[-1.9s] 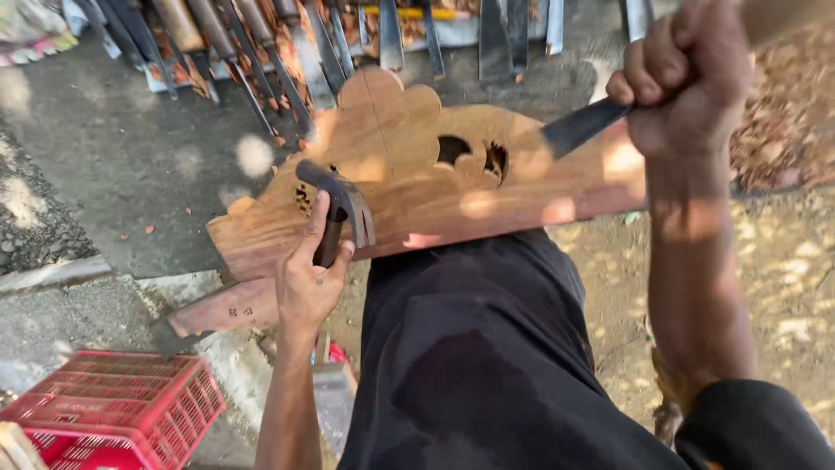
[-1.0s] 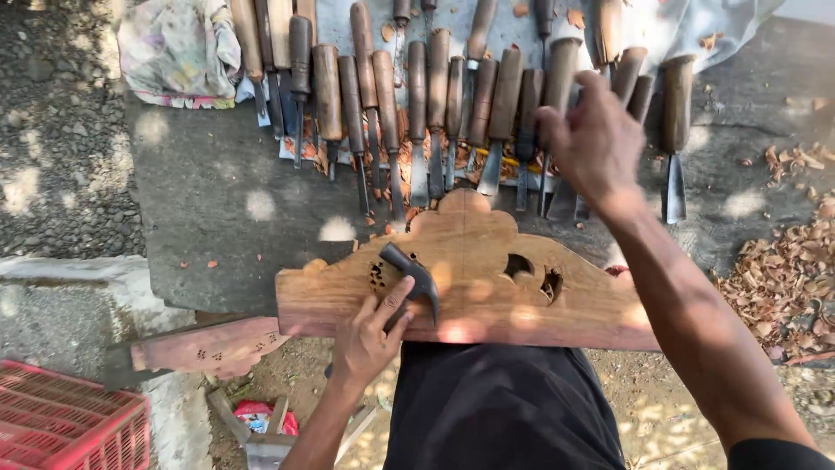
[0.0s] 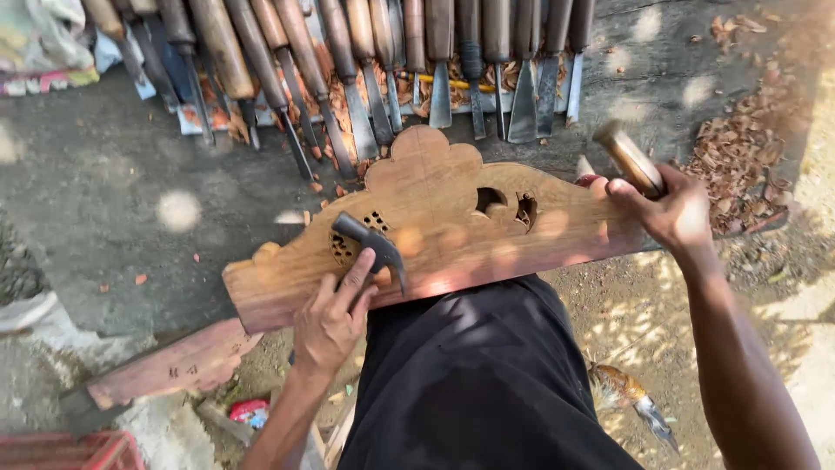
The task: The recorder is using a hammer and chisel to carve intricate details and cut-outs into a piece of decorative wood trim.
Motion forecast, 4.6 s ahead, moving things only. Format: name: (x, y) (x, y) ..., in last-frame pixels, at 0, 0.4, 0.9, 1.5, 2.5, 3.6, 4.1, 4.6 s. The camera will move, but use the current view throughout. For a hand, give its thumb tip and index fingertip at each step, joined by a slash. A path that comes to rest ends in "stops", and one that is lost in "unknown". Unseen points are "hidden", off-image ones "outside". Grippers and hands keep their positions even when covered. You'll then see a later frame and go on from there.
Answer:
claw hammer: (370, 248) (380, 259) (395, 257) (382, 258) (379, 344) (471, 454) (485, 449) (480, 444)
carved wooden trim board: (437, 228) (438, 250) (463, 251) (481, 247) stops
large wide gouge with thick handle: (639, 170) (624, 218) (637, 175) (652, 30) (743, 123) stops
narrow chisel with dark handle: (578, 55) (578, 55) (578, 55) (578, 55) (504, 370) (495, 352) (501, 313) (499, 316)
left hand: (374, 291)/(369, 251) (380, 301)/(383, 260) (390, 299)/(391, 257) (383, 299)/(382, 256) (413, 345)/(369, 326) (529, 436)/(488, 425) (542, 429)/(494, 410) (542, 427)/(496, 411)
right hand: (614, 180)/(633, 172) (609, 230)/(625, 212) (618, 202)/(623, 165) (660, 44)/(690, 1) (522, 409)/(501, 386) (520, 388)/(484, 350) (512, 364)/(498, 329) (509, 364)/(496, 328)

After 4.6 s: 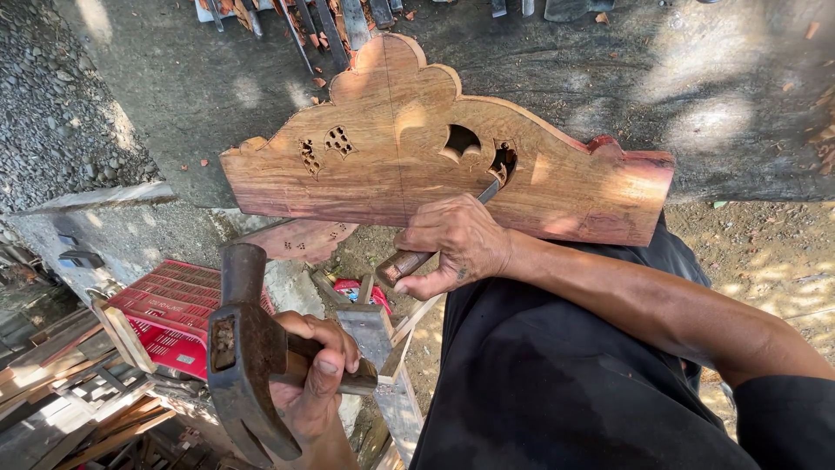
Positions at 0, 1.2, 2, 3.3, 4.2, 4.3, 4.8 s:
claw hammer: (248, 347) (334, 404) (294, 335) (409, 323) (293, 339) stops
narrow chisel with dark handle: (437, 236) (455, 232) (431, 254) (449, 250) (436, 270) (441, 254) (449, 245)
left hand: (333, 352)/(308, 326) (402, 334)/(386, 327) (360, 321)/(333, 325) (411, 332)/(402, 330) (367, 324)/(338, 330) (368, 323)/(337, 327) (375, 322)/(347, 327)
right hand: (405, 287)/(404, 249) (433, 247)/(446, 251) (398, 271)/(427, 272) (431, 237)/(443, 256) (403, 279)/(435, 284) (408, 266)/(434, 270) (420, 240)/(442, 256)

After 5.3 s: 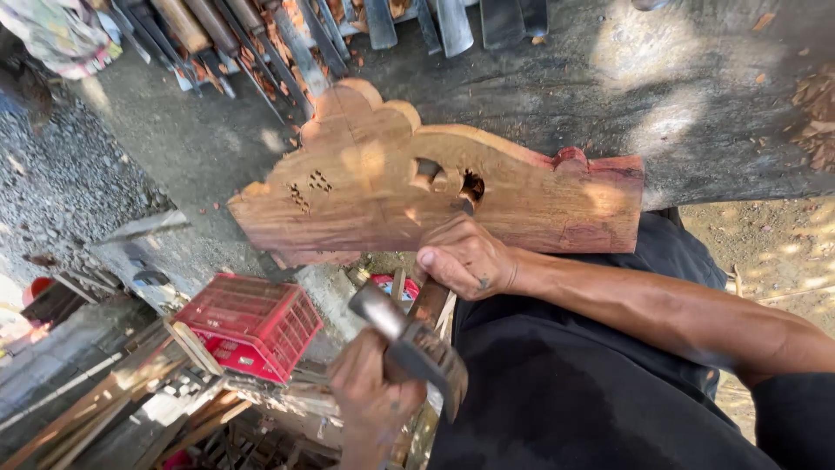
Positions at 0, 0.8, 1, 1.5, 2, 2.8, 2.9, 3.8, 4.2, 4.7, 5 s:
claw hammer: (415, 347) (277, 392) (287, 386) (286, 384) (277, 383) (302, 415) (399, 318) (316, 243) (302, 194) (277, 230) (240, 312)
narrow chisel with dark handle: (441, 268) (419, 298) (429, 267) (425, 262) (428, 258) (443, 262) (447, 263) (573, 232) (488, 221) (370, 321) (384, 296)
left hand: (426, 357)/(403, 356) (343, 344)/(328, 361) (349, 346)/(332, 364) (351, 346)/(324, 354) (346, 346)/(317, 351) (386, 350)/(366, 343) (407, 339)/(384, 314) (329, 267)/(319, 264) (318, 218)/(302, 228) (301, 241)/(295, 246) (294, 303)/(278, 310)
right hand: (424, 252)/(440, 267) (395, 306)/(419, 309) (395, 277)/(428, 284) (397, 259)/(413, 269) (402, 251)/(421, 263) (439, 242)/(440, 262) (438, 246)/(441, 267) (554, 252)/(549, 201) (471, 229)/(476, 189) (339, 371)/(366, 324) (358, 359)/(374, 314)

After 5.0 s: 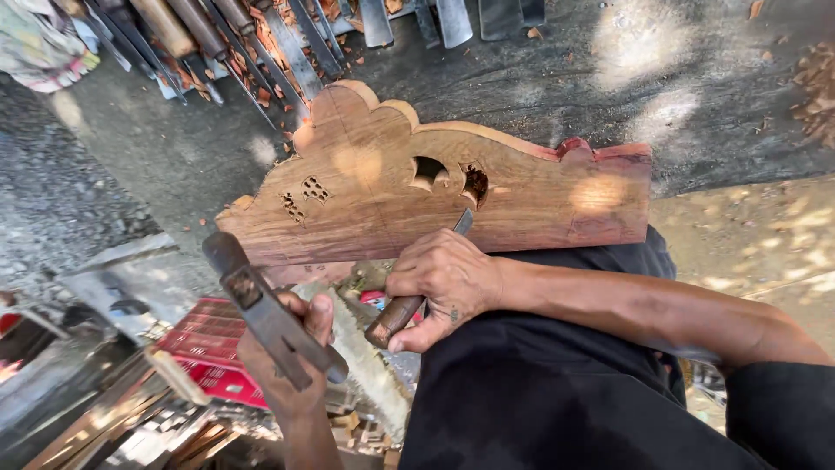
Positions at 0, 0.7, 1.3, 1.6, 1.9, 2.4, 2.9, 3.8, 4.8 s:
claw hammer: (267, 313) (280, 341) (267, 431) (336, 433) (342, 426) (323, 442) (380, 382) (274, 406) (344, 466)
narrow chisel with dark handle: (420, 282) (437, 263) (441, 260) (444, 261) (445, 261) (450, 255) (460, 263) (435, 277) (435, 277)
left hand: (324, 299)/(306, 310) (352, 321)/(322, 326) (351, 373)/(332, 382) (388, 354)/(383, 350) (414, 340)/(393, 340) (411, 357)/(395, 354) (409, 344)/(390, 339) (360, 362)/(333, 370) (401, 380)/(389, 381)
right hand: (400, 349)/(410, 303) (411, 327)/(435, 280) (421, 319)/(434, 277) (428, 314)/(435, 276) (433, 303)/(439, 274) (432, 264)/(446, 265) (445, 238)/(454, 251) (403, 299)/(438, 293) (410, 278)/(428, 291)

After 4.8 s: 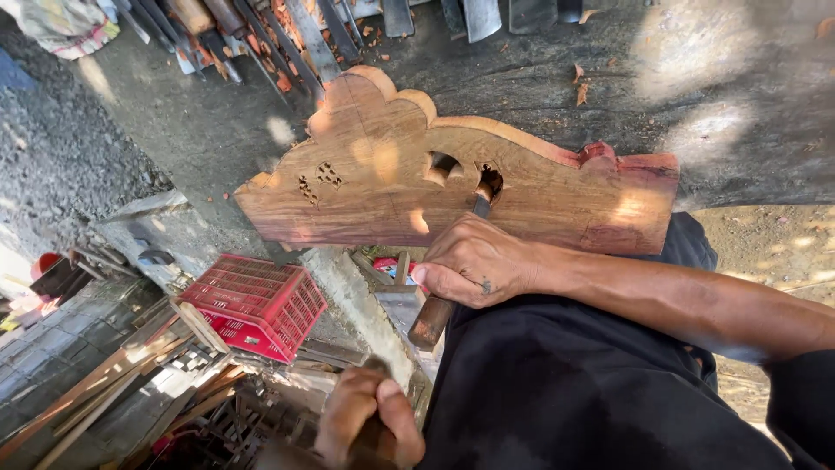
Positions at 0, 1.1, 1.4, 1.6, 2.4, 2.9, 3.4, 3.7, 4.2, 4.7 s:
claw hammer: (346, 441) (339, 406) (336, 411) (334, 412) (443, 370) (402, 383) (377, 426) (419, 439) (348, 407) (369, 408)
narrow chisel with dark handle: (450, 272) (467, 270) (468, 280) (467, 274) (479, 272) (480, 273) (472, 284) (473, 281) (464, 323) (450, 296)
left hand: (407, 366)/(395, 364) (391, 353)/(374, 374) (392, 358)/(370, 370) (394, 359)/(374, 380) (425, 360)/(413, 367) (430, 372)/(411, 367) (420, 370)/(401, 379) (455, 398)/(420, 369) (394, 374)/(372, 387) (403, 381)/(384, 416)
right hand: (423, 272)/(441, 284) (440, 275)/(467, 281) (440, 288)/(475, 290) (441, 282)/(473, 283) (452, 275)/(488, 275) (455, 279)/(489, 283) (445, 288)/(481, 289) (445, 288)/(483, 288) (437, 349)/(475, 337) (416, 317)/(460, 313)

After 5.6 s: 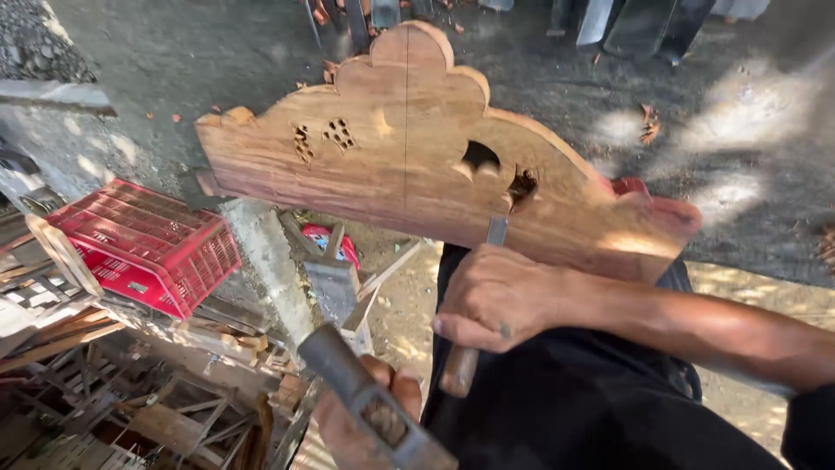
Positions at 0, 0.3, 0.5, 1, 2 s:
claw hammer: (376, 411) (386, 390) (383, 390) (385, 428) (249, 297)
narrow chisel with dark handle: (476, 307) (472, 280) (469, 278) (470, 272) (540, 227)
left hand: (399, 362)/(386, 380) (405, 358)/(394, 377) (409, 361)/(400, 381) (416, 369)/(401, 368) (326, 285)/(297, 285)
right hand: (442, 315)/(485, 309) (436, 297)/(478, 295) (435, 293)/(479, 295) (433, 284)/(481, 286) (506, 223)/(519, 189)

